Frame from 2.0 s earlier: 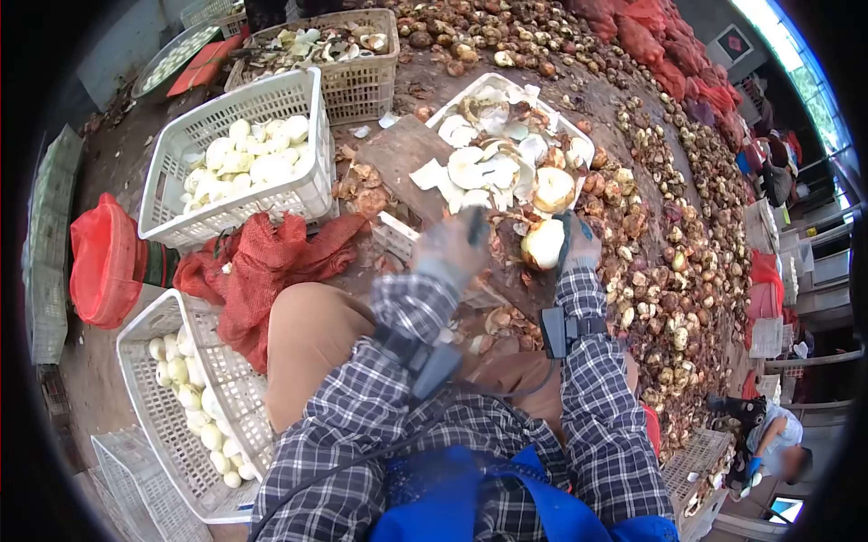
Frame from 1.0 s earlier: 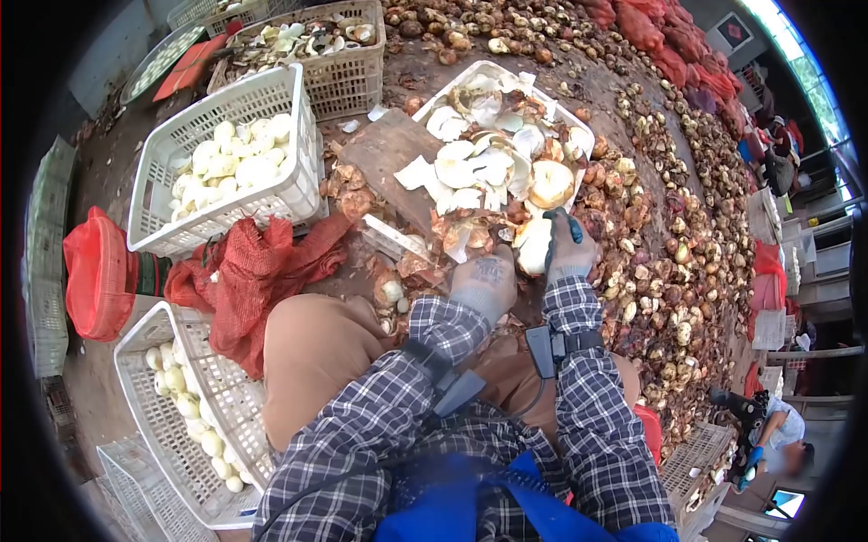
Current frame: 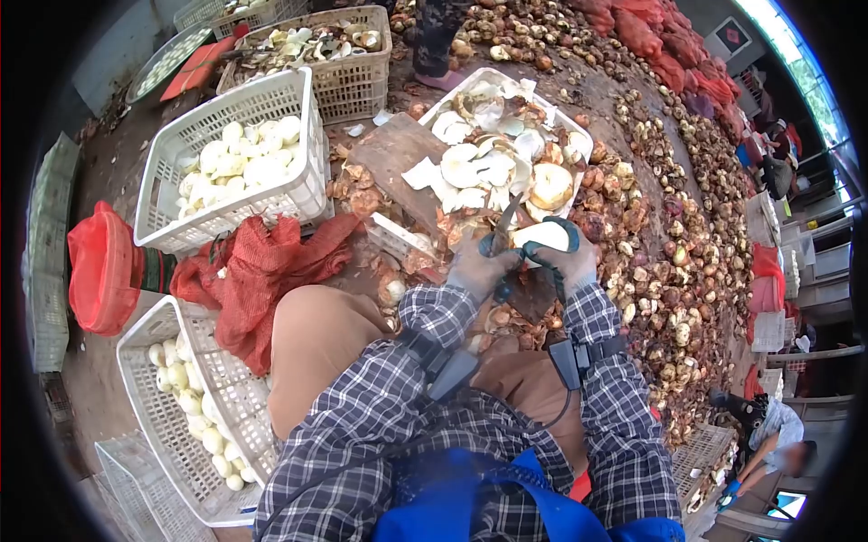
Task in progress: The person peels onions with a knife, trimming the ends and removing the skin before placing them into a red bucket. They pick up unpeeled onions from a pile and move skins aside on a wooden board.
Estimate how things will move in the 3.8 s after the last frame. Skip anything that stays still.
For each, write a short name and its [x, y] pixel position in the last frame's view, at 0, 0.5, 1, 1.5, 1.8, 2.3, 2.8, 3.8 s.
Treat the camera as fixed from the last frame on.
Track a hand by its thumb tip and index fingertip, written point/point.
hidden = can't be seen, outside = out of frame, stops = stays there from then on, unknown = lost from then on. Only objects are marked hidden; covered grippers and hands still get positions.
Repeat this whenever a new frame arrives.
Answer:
knife with wooden handle: [499, 233] [468, 209] [464, 186] [463, 168] [463, 157] [480, 230] [535, 252] [531, 252]
large white onion: [541, 238] [583, 217] [532, 215] [548, 230] [547, 228] [588, 222] stops
left hand: [512, 257]/[507, 248] [484, 225]/[466, 212] [491, 189]/[490, 193] [495, 187]/[500, 180] [497, 181]/[493, 170] [504, 245]/[498, 217] [505, 282]/[522, 238] [506, 278]/[516, 233]
right hand: [531, 252]/[547, 224] [632, 218]/[589, 193] [546, 219]/[558, 182] [607, 230]/[550, 201] [592, 256]/[542, 187] [587, 266]/[597, 180] [577, 264]/[593, 179] [629, 227]/[586, 187]

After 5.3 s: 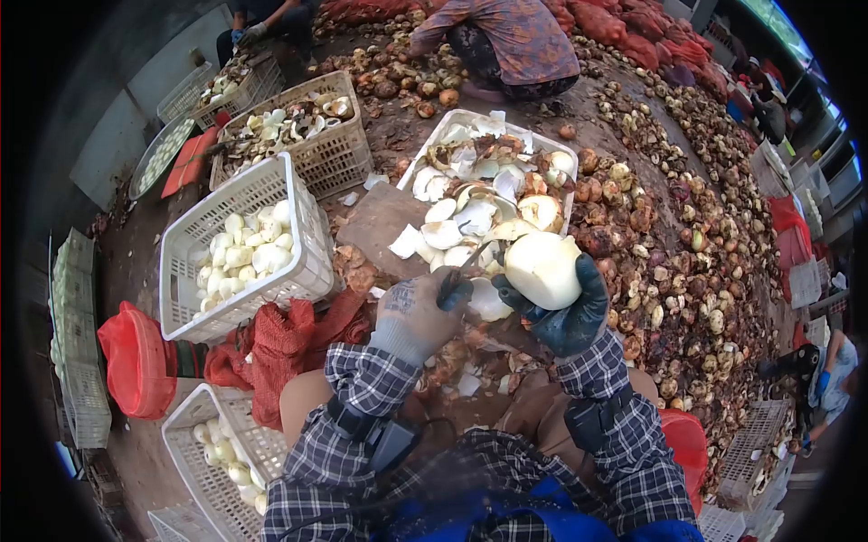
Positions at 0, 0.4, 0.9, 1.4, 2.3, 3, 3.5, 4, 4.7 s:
knife with wooden handle: [458, 278] [436, 270] [426, 279] [440, 270] [428, 245] [445, 274] [442, 268] [442, 278] [457, 309]
large white onion: [544, 270] [543, 268] [478, 278] [505, 284] [526, 265] [497, 286] [484, 277] [476, 267] [483, 274]
left hand: [466, 300]/[454, 279] [458, 282]/[469, 291] [438, 273]/[453, 277] [462, 287]/[457, 277] [465, 266]/[454, 248] [484, 314]/[476, 265] [454, 280]/[474, 269] [423, 257]/[474, 254] [433, 264]/[487, 262]
right hand: [587, 258]/[530, 239] [590, 253]/[533, 237] [480, 296]/[502, 247] [511, 289]/[504, 254] [531, 291]/[526, 241] [517, 319]/[512, 248] [530, 288]/[522, 261] [523, 268]/[515, 244] [516, 275]/[507, 251]

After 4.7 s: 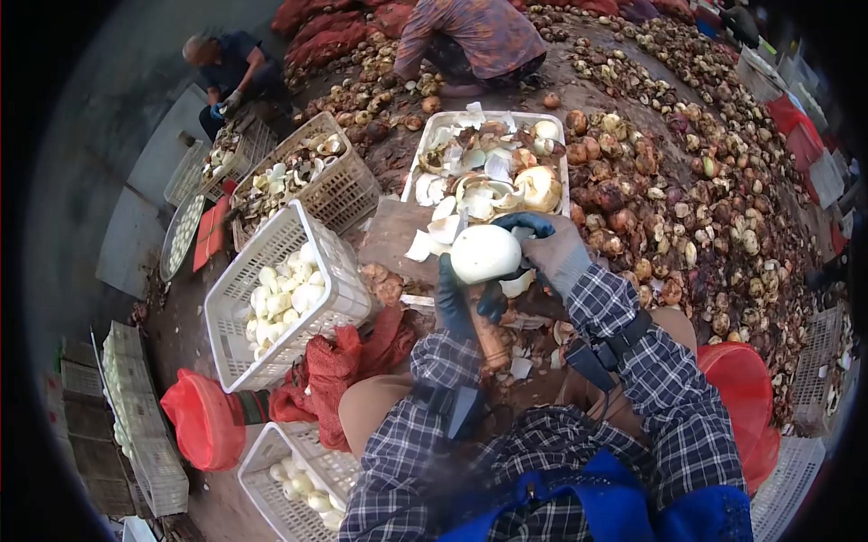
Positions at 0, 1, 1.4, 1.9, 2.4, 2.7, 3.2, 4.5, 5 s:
knife with wooden handle: [469, 291] [506, 234] [494, 235] [493, 237] [493, 240] [494, 240] [492, 240] [567, 268] [512, 316]
large white onion: [486, 253] [734, 415] hidden hidden hidden hidden hidden hidden hidden
large orange-skinned onion: hidden [624, 221] [624, 221] [624, 221] [624, 221] [624, 221] [622, 220] [615, 197] [553, 255]
brown unpeeled onion: hidden [606, 242] [606, 242] [606, 242] [604, 244] [589, 259] [591, 240] hidden hidden
left hand: [437, 257]/[485, 241] [513, 248]/[503, 232] [514, 243]/[509, 247] [505, 251]/[495, 247] [504, 257]/[494, 249] [499, 254]/[497, 247] [502, 257]/[499, 251] [569, 273]/[562, 253] [519, 311]/[518, 303]
right hand: [517, 246]/[504, 227] [729, 417]/[745, 400] [690, 245]/[696, 240] [602, 248]/[618, 227] [609, 240]/[617, 238] [592, 264]/[602, 253] [619, 223]/[633, 213] [641, 174]/[617, 171] [534, 232]/[569, 229]

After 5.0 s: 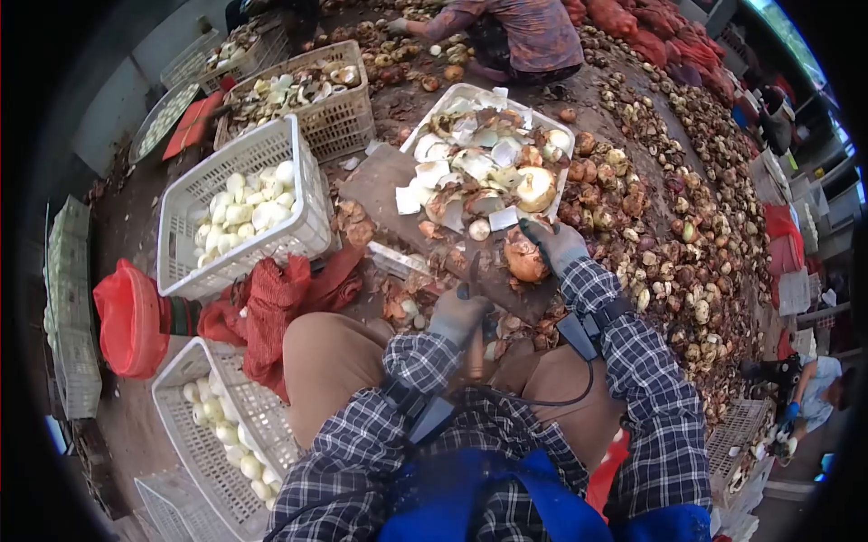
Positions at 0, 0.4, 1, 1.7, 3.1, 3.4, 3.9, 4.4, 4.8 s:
knife with wooden handle: [475, 295] [475, 282] [483, 277] [485, 220] [498, 284] [501, 277] hidden hidden hidden
large orange-skinned onion: [528, 253] [506, 254] [520, 257] [504, 259] [520, 254] stops
left hand: [483, 293]/[484, 286] [486, 293]/[474, 256] [489, 295]/[470, 261] [491, 232]/[480, 223] [497, 294]/[481, 279] [497, 292]/[482, 277] [494, 291]/[482, 279] [492, 279]/[484, 274] [462, 245]/[453, 244]
right hand: [522, 226]/[551, 235] [503, 249]/[523, 228] [540, 229]/[535, 222] [510, 238]/[513, 220] [531, 228]/[529, 221] [529, 229]/[530, 223] [532, 211]/[524, 211] [529, 209]/[522, 211] [526, 221]/[525, 214]

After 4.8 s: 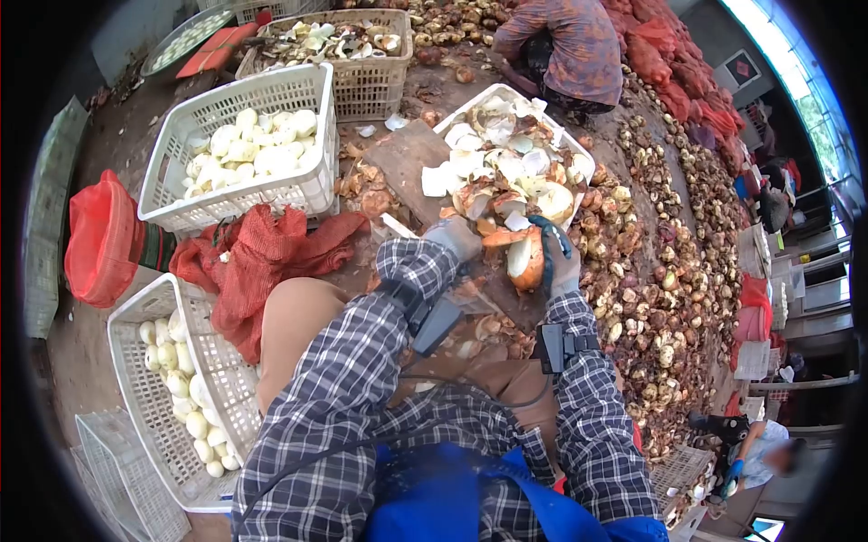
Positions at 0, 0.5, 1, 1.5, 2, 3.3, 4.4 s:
knife with wooden handle: hidden [506, 245] [484, 211] [498, 250] [490, 274] [492, 270] [501, 210]
large orange-skinned onion: [528, 257] [525, 259] [518, 249] [524, 248] [521, 268] [513, 271] [558, 252]
left hand: [480, 240]/[467, 236] [509, 269]/[495, 216] [484, 221]/[478, 209] [516, 266]/[505, 251] [497, 296]/[483, 255] [479, 302]/[469, 271] [503, 227]/[503, 221]
right hand: [547, 233]/[545, 226] [538, 233]/[543, 234] [507, 272]/[518, 233] [536, 244]/[547, 236] [541, 235]/[549, 234] [537, 244]/[542, 245] [567, 271]/[569, 223]

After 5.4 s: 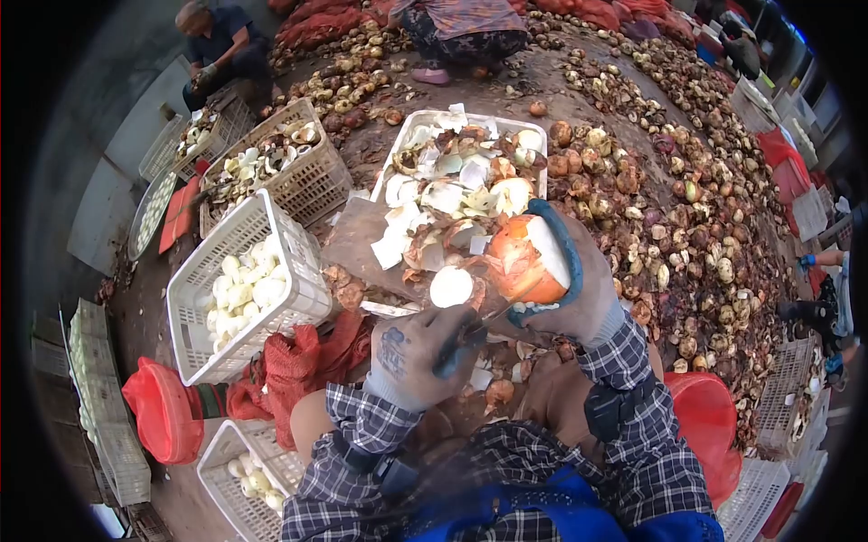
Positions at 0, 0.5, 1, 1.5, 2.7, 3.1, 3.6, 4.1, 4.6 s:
knife with wooden handle: [483, 320] [481, 313] [455, 317] [477, 314] [462, 298] [456, 303] [460, 304] [449, 293] [454, 305]
large orange-skinned onion: [529, 260] [529, 260] [550, 248] [527, 263] [521, 263] [511, 271] stops
left hand: [472, 351]/[468, 311] [467, 347]/[465, 309] [452, 348]/[446, 311] [451, 331]/[445, 292] [448, 322]/[444, 272] [457, 330]/[447, 277] [441, 325]/[437, 272] [445, 325]/[446, 277] [436, 344]/[434, 286]
right hand: [519, 316]/[546, 207] [515, 309]/[551, 202] [548, 279]/[549, 211] [557, 257]/[523, 239] [513, 276]/[527, 238] [509, 276]/[510, 248] [509, 283]/[508, 252] [495, 296]/[513, 243] [504, 283]/[510, 245]

